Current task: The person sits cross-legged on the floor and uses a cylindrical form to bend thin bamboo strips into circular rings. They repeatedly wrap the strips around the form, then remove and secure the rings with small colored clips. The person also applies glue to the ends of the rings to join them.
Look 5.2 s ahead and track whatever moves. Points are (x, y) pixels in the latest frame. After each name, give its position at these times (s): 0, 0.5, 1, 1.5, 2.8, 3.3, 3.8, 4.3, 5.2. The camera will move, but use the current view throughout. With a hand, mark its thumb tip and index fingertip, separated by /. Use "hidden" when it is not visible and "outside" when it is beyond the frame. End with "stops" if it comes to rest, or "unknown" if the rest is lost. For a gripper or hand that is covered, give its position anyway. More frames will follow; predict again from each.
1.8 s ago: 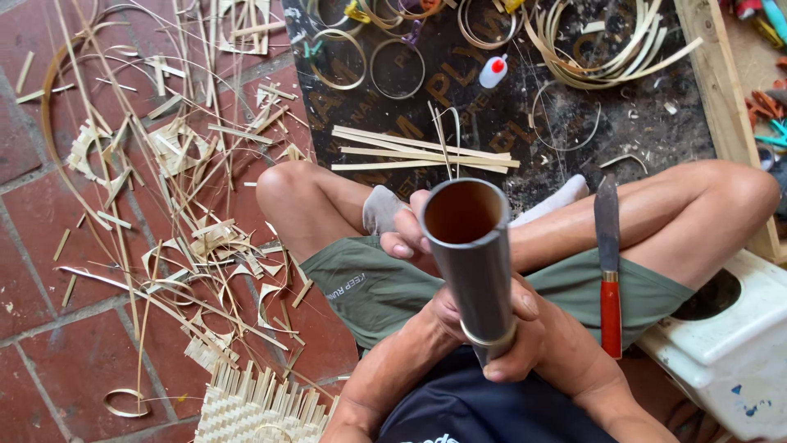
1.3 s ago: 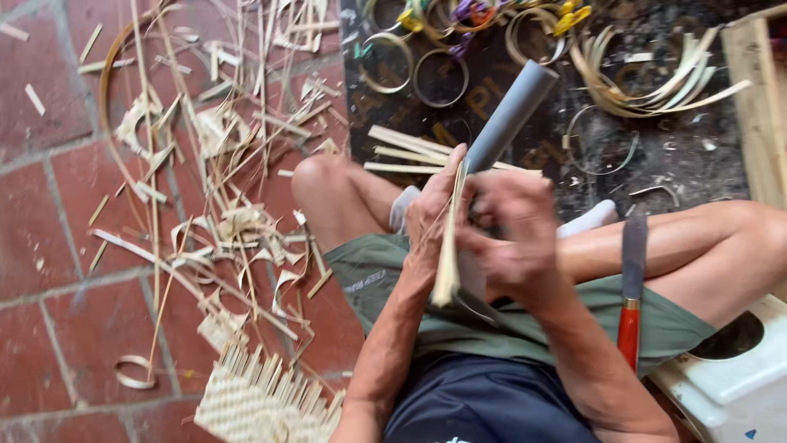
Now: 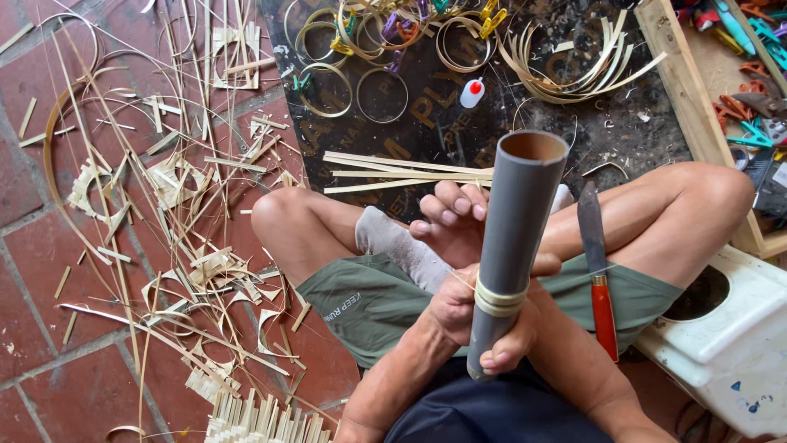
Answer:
gray plastic pipe: (509, 246) (586, 285) (405, 166) (409, 164) (472, 255) (452, 347) (531, 246) (523, 180) (439, 248)
thin bamboo strip: (499, 299) (524, 272) (417, 184) (425, 178) (471, 274) (480, 382) (536, 265) (582, 226) (595, 166)
thin bamboo strip: (498, 306) (518, 276) (415, 187) (424, 180) (468, 283) (478, 388) (533, 273) (568, 225) (548, 127)
left hand: (497, 278)/(547, 279) (511, 285)/(547, 299) (404, 193)/(395, 156) (411, 187)/(404, 150) (461, 270)/(498, 282) (483, 320)/(506, 359) (513, 249)/(531, 283) (505, 203)/(529, 205) (425, 277)/(411, 261)
right hand: (499, 206)/(486, 220) (488, 186)/(451, 193) (443, 207)/(450, 205) (446, 192)/(447, 184) (495, 263)/(480, 227) (510, 387)/(477, 344) (547, 248)/(525, 200) (643, 172)/(581, 160) (594, 183)/(575, 181)

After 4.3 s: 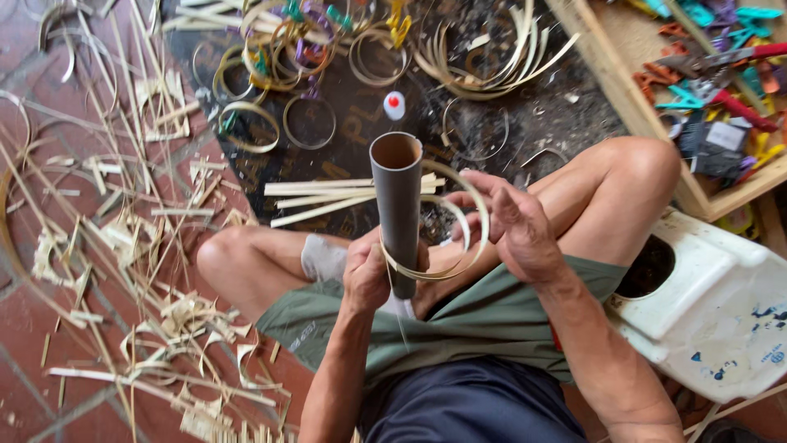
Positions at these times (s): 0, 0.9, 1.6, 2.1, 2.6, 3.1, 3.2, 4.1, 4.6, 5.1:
gray plastic pipe: (400, 215) (359, 279) (340, 232) (326, 240) (235, 278) (204, 260) (242, 244) (318, 285) (292, 284) (254, 300)
thin bamboo strip: (461, 252) (452, 196) (439, 205) (426, 209) (486, 66) (449, 115) (419, 165) (418, 220) (415, 258) (436, 248)
thin bamboo strip: (449, 252) (409, 163) (414, 181) (396, 205) (302, 213) (298, 218) (322, 204) (389, 202) (386, 207) (347, 219)
left hand: (377, 245)/(416, 235) (346, 312)/(336, 295) (393, 271)/(379, 259) (386, 262)/(379, 256) (311, 273)/(298, 265) (287, 264)/(274, 255) (316, 257)/(309, 250) (364, 282)/(352, 274) (364, 280)/(342, 270) (339, 288)/(314, 279)
right hand: (504, 193)/(459, 182) (456, 214)/(444, 211) (423, 237)/(428, 225) (429, 229)/(426, 221) (509, 49)/(499, 57) (447, 125)/(448, 125) (425, 166)/(426, 161) (434, 215)/(424, 219) (431, 226)/(415, 228) (479, 195)/(461, 202)

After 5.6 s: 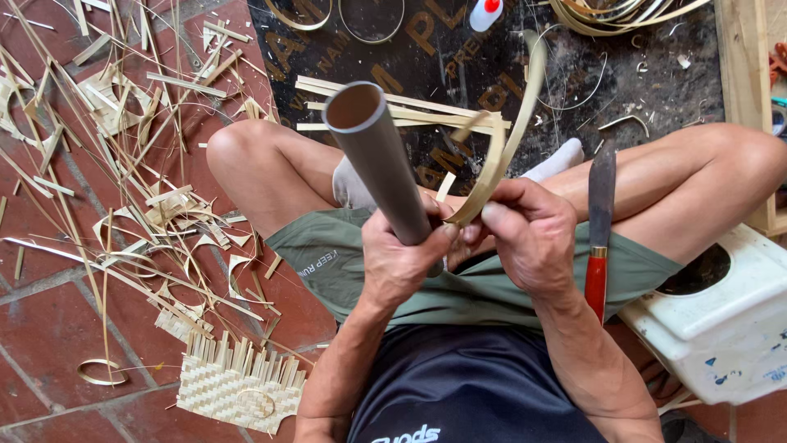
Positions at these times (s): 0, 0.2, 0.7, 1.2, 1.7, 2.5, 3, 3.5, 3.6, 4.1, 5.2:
gray plastic pipe: (386, 172) (407, 161) (370, 178) (431, 213) (119, 256) (302, 189) (298, 189) (285, 193) (286, 197) (299, 171) (453, 165)
thin bamboo strip: (510, 148) (524, 164) (651, 86) outside outside outside outside hidden hidden hidden hidden
thin bamboo strip: (492, 150) (506, 154) (442, 155) (443, 101) hidden hidden hidden hidden hidden hidden hidden
flat bamboo strip: hidden hidden hidden hidden (372, 92) (357, 88) (377, 69) (596, 54) (560, 53) (573, 87) (551, 241)
left hand: (451, 229)/(437, 211) (462, 240)/(448, 218) (435, 228)/(423, 208) (405, 219)/(397, 198) (163, 259)/(152, 264) (328, 200)/(333, 187) (324, 199)/(329, 186) (314, 208)/(318, 192) (313, 210)/(316, 194) (303, 189)/(318, 175) (421, 196)/(442, 206)
right hand: (489, 210)/(481, 189) (523, 188)/(510, 187) (680, 83)/(667, 93) (550, 58)/(532, 63) (432, 115)/(434, 112) (410, 109)/(412, 105) (421, 104)/(423, 100) (552, 87)/(551, 89) (496, 96)/(504, 102) (461, 89)/(450, 92) (531, 249)/(554, 245)

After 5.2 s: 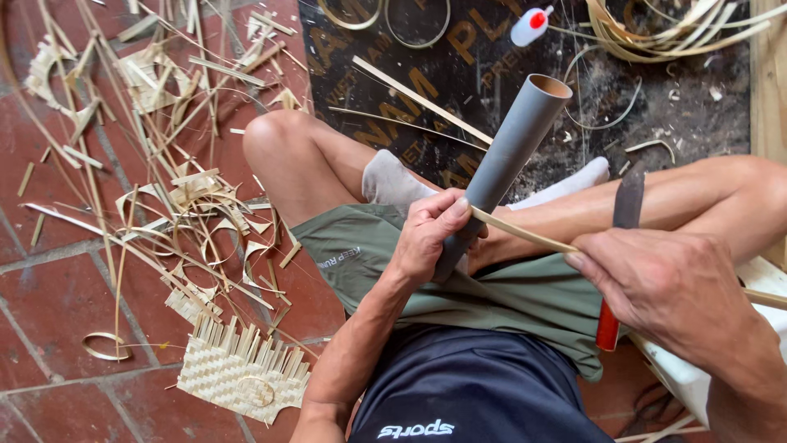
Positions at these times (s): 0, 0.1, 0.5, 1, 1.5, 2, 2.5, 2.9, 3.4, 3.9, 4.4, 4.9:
gray plastic pipe: (496, 175) (501, 187) (524, 259) (538, 416) (426, 149) (467, 143) (512, 387) (459, 193) (415, 164) (466, 165) (490, 259) (470, 321)
flat bamboo strip: (590, 256) (595, 271) (546, 302) (540, 300) (497, 235) (484, 201) (485, 377) (475, 208) (468, 175) (467, 185) (482, 275) (469, 385)
left hand: (462, 202)/(479, 214) (468, 213)/(487, 225) (472, 281)/(509, 304) (503, 375)/(529, 405) (439, 165)/(446, 119) (439, 175)/(443, 137) (467, 348)/(495, 396) (448, 220)/(468, 179) (425, 176)/(445, 132) (443, 192)/(442, 166) (454, 259)/(496, 304) (440, 369)/(435, 413)
right hand: (571, 262)/(594, 260) (579, 280)/(599, 276) (580, 296)/(589, 283) (535, 348)/(537, 314) (553, 234)/(513, 231) (525, 246)/(517, 247) (523, 318)/(522, 317) (587, 169)/(574, 154) (485, 200)/(492, 200) (504, 210)/(498, 216) (508, 271)/(507, 257) (481, 389)/(445, 328)

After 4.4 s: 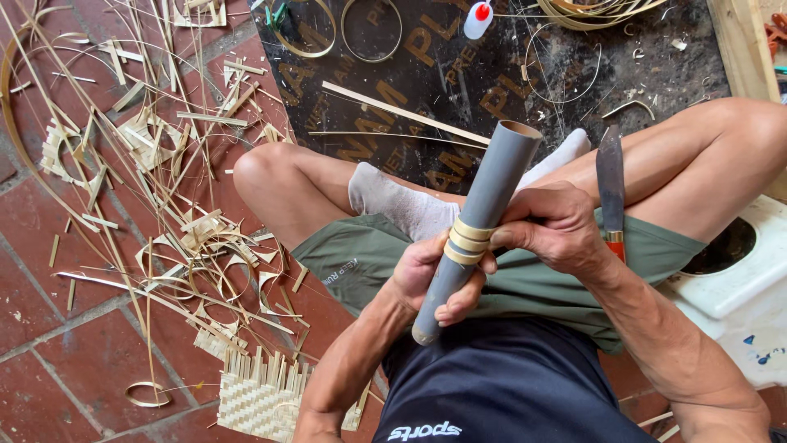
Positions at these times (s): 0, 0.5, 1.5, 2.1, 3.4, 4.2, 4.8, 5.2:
gray plastic pipe: (477, 228) (463, 288) (457, 228) (419, 179) (331, 154) (306, 167) (284, 170) (285, 179)
flat bamboo strip: (469, 242) (459, 339) (462, 264) (467, 165) outside outside stops
long bamboo strips: (406, 113) (406, 113) (406, 113) (406, 113) (406, 113) (367, 104) (393, 178) (411, 186)
left hand: (443, 234)/(491, 271) (443, 339)/(443, 381) (410, 211)/(428, 217) (414, 191)/(443, 206) (310, 168)/(360, 160) (291, 173)/(326, 161) (334, 170)/(319, 160) (326, 174)/(312, 165)
right hand: (498, 237)/(495, 224) (478, 346)/(433, 293) (448, 245)/(419, 195) (515, 155)/(516, 122) outside (397, 114)/(399, 112) (430, 184)/(424, 176) (435, 203)/(408, 184)

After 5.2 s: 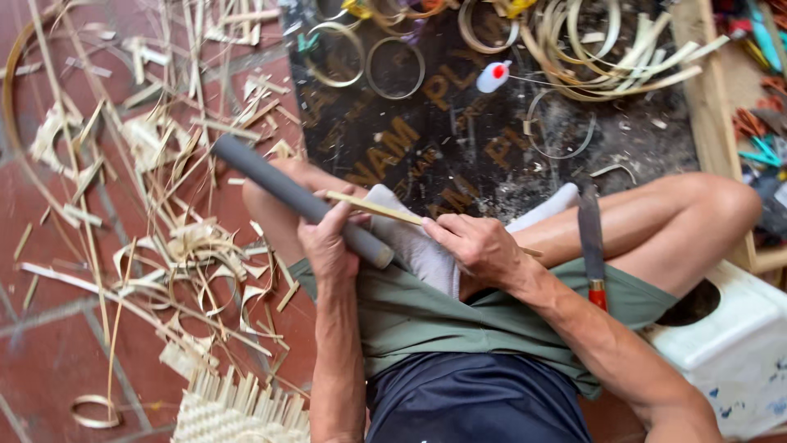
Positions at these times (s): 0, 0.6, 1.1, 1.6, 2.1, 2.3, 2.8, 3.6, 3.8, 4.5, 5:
gray plastic pipe: (303, 202) (303, 201) (333, 195) (339, 188) (353, 186) (365, 180) (468, 161) (445, 178) (449, 187) (457, 202) (477, 301)
long bamboo strips: (424, 223) (445, 222) (525, 127) (545, 130) (577, 126) (586, 122) (607, 213) (598, 223) (595, 237) (584, 294) (444, 222)
left hand: (343, 201)/(329, 191) (350, 204)/(331, 190) (314, 200)/(349, 181) (320, 195)/(354, 174) (340, 194)/(369, 183) (357, 194)/(378, 182) (442, 199)/(457, 203) (430, 193)/(450, 208) (429, 202)/(457, 213) (433, 223)/(472, 228) (496, 320)/(516, 359)
right hand: (446, 242)/(424, 221) (414, 219)/(400, 204) (486, 159)/(488, 158) (472, 112)/(463, 104) (492, 162)/(495, 161) (476, 159)/(472, 157) (481, 208)/(477, 194) (544, 217)/(534, 209) (556, 230)/(547, 217) (671, 313)/(653, 302) (462, 221)/(451, 234)

